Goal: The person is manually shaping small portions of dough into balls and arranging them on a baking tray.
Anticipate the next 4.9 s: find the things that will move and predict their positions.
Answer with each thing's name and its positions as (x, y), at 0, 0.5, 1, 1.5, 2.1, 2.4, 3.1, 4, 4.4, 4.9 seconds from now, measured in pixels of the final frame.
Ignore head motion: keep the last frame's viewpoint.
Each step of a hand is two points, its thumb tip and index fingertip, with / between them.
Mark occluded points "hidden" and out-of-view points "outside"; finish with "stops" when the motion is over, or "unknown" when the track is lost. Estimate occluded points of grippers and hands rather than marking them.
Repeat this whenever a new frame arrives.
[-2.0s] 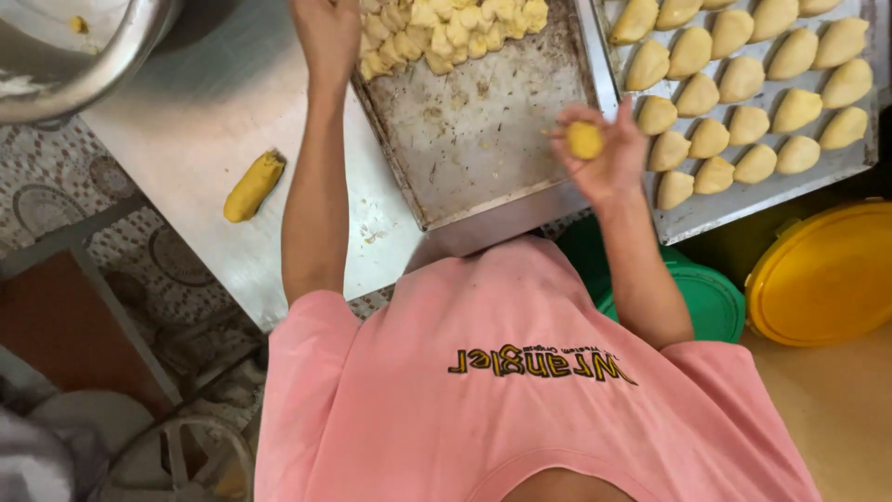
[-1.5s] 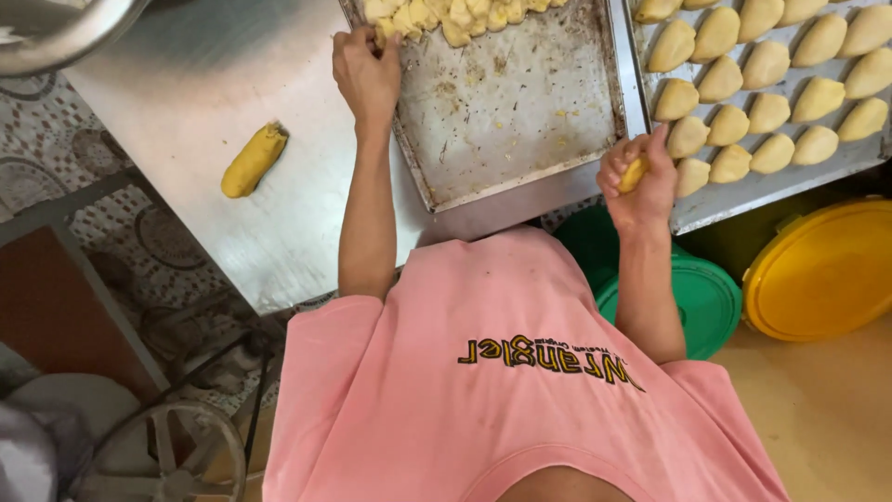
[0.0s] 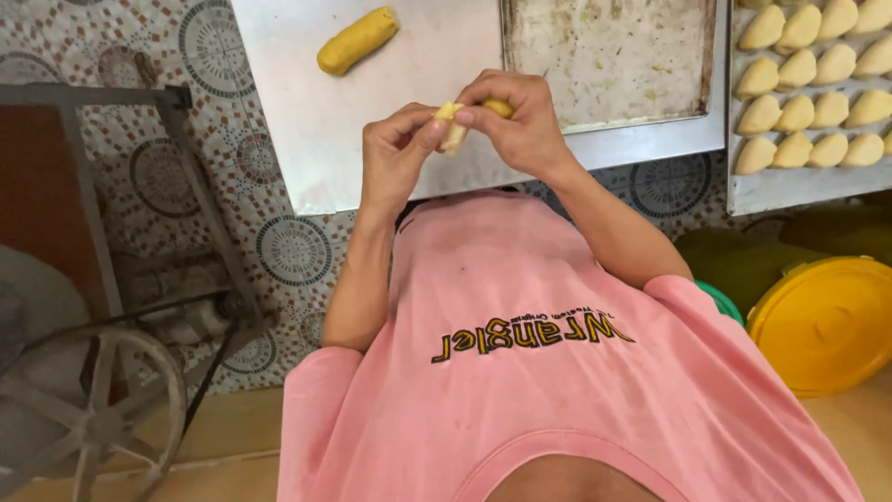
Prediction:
yellow filling log: (357, 40) (357, 40) (357, 40) (357, 40) (357, 40) (357, 40) (357, 40) (357, 40) (357, 40) (382, 31)
yellow filling ball: (496, 107) (500, 130) (439, 121) (461, 128) (412, 99) hidden hidden hidden hidden hidden
pale dough piece: (450, 125) (452, 126) (426, 106) (452, 103) (404, 83) (414, 101) (441, 100) (441, 100) (428, 108) (451, 131)
left hand: (451, 128)/(448, 113) (459, 134)/(455, 131) (424, 121)/(432, 125) (445, 110)/(445, 96) (408, 105)/(408, 53) (410, 69)/(438, 71) (464, 122)/(416, 77) (421, 138)/(407, 86) (418, 162)/(432, 136) (357, 15)/outside
right hand: (452, 107)/(455, 106) (457, 134)/(464, 128) (431, 136)/(439, 103) (455, 132)/(459, 95) (422, 95)/(431, 79) (428, 114)/(426, 84) (467, 134)/(474, 76) (431, 81)/(419, 59) (419, 88)/(426, 73) (455, 141)/(465, 121)

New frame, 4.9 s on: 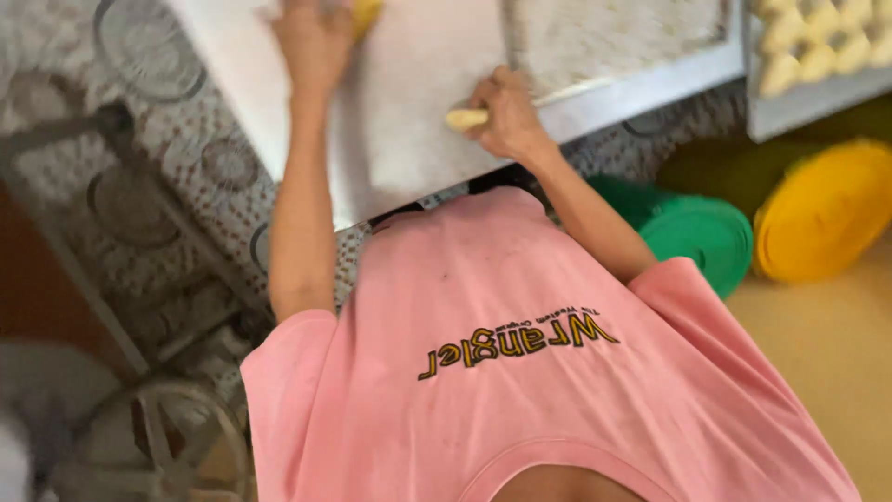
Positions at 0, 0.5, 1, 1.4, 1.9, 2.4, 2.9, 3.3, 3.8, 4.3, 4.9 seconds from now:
yellow filling log: (364, 17) (392, 74) (447, 89) (456, 112) (399, 35) stops
pale dough piece: (467, 119) (794, 121) (791, 98) stops
yellow filling ball: hidden hidden hidden hidden (664, 33) (672, 90) outside (491, 99) (536, 139) (543, 147) (493, 129)
pale dough piece: hidden hidden hidden hidden hidden hidden outside (438, 101) (484, 145) (498, 157) (446, 131)
left hand: (335, 7)/outside (414, 76)/(382, 41) (460, 96)/(436, 64) (483, 115)/(470, 91) outside outside outside (457, 134)/(431, 83) (495, 158)/(475, 125) (503, 164)/(495, 152) (443, 132)/(447, 126)
right hand: (470, 126)/(478, 103) (773, 122)/(808, 131) (702, 84)/(724, 60) (466, 110)/(462, 90) (645, 30)/(668, 34) (678, 66)/(675, 78) outside (445, 105)/(457, 107) (495, 169)/(497, 141) (496, 178)/(506, 142) (479, 150)/(488, 107)

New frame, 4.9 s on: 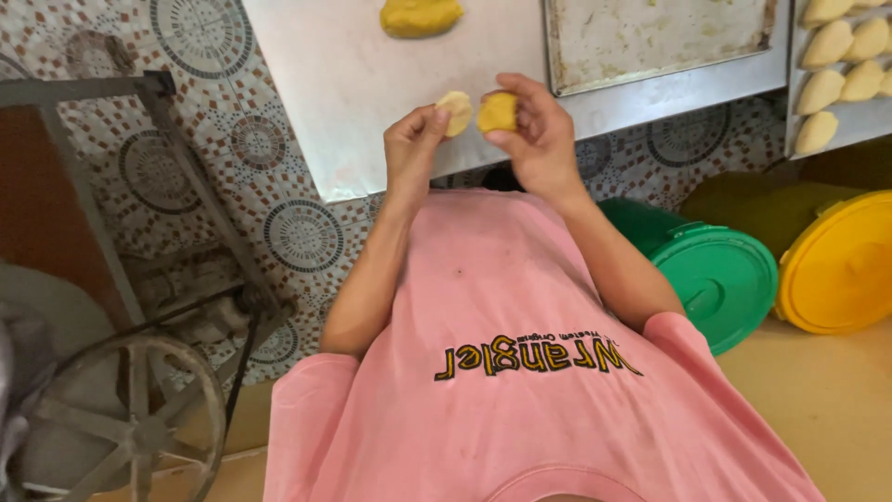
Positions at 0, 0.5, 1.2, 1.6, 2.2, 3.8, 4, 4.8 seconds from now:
yellow filling ball: (498, 113) (526, 121) (475, 94) (511, 107) (561, 125) hidden hidden hidden
pale dough piece: (453, 113) (524, 97) (481, 84) (532, 106) (563, 126) hidden (500, 105) (504, 113)
left hand: (449, 112)/(455, 109) (512, 105)/(511, 91) (500, 94)/(489, 51) (558, 100)/(538, 40) (610, 146)/(583, 44) (372, 139)/(343, 98) (400, 129)/(385, 86) (390, 40)/(391, 11)
right hand: (481, 133)/(495, 89) (520, 108)/(522, 87) (492, 101)/(495, 79) (542, 106)/(550, 68) (582, 124)/(576, 99) unknown

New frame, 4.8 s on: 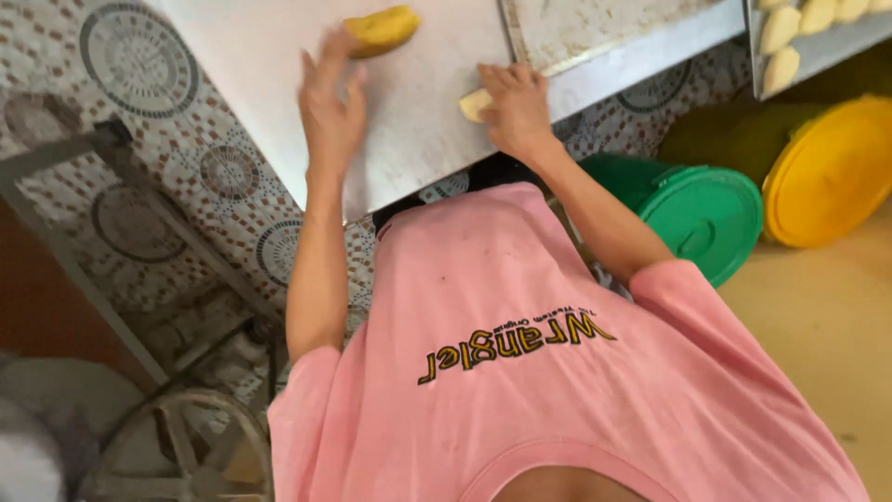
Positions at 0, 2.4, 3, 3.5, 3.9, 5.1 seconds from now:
yellow filling log: (379, 31) (431, 58) (429, 62) (477, 59) (490, 22) hidden
pale dough piece: (477, 105) (831, 40) stops
left hand: (352, 62)/(345, 30) (472, 34)/(426, 10) (471, 40)/outside (484, 66)/(483, 40) (506, 28)/outside unknown
right hand: (478, 109)/(476, 69) outside (774, 43)/(782, 31) (485, 68)/(478, 33) (486, 34)/(485, 9) (718, 92)/(712, 106)

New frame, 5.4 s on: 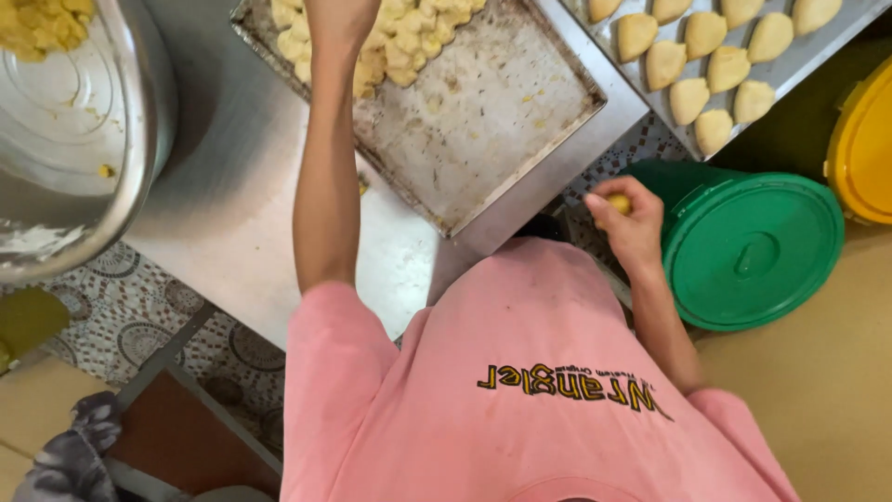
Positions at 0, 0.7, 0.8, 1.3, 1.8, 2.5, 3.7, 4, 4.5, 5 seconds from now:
yellow filling ball: (617, 205) (372, 324) (379, 297) (363, 327) (343, 365) (357, 336) hidden hidden hidden hidden
pale dough piece: hidden (345, 331) (355, 307) (349, 312) (330, 349) (338, 322) (358, 290) (361, 285) stops
right hand: (585, 200)/(592, 194) (341, 334)/(343, 328) (355, 310)/(356, 303) (375, 351)/(343, 309) (341, 394)/(321, 355) (352, 347)/(327, 330) (333, 365)/(344, 335) (387, 305)/(360, 263) (316, 316)/(307, 273) (357, 272)/(341, 269)

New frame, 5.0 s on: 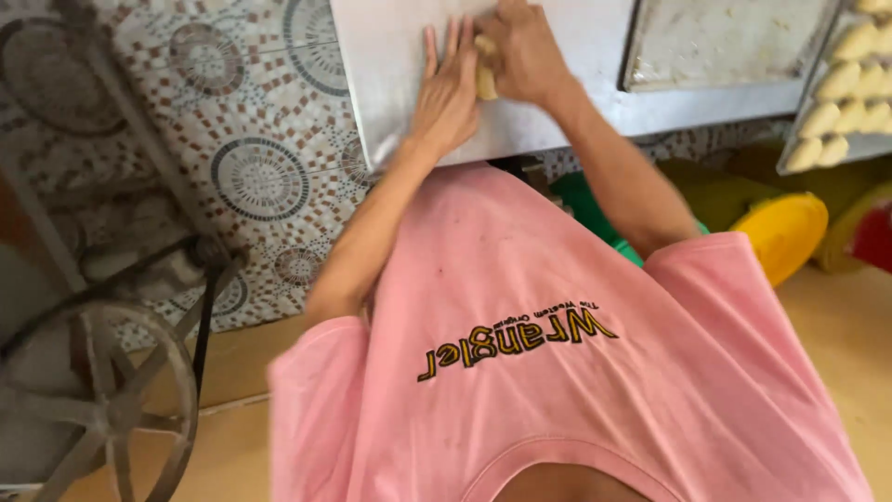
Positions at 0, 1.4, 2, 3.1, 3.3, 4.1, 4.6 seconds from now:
yellow filling log: hidden outside (741, 77) hidden hidden outside outside
pale dough piece: (485, 67) hidden outside stops
yellow filling ball: hidden hidden hidden (783, 179) (822, 157) (771, 68) (764, 97)
pale dough piece: hidden hidden hidden hidden hidden (736, 46) (734, 87)
left hand: (466, 94)/(473, 33) outside (775, 90)/(779, 64) unknown

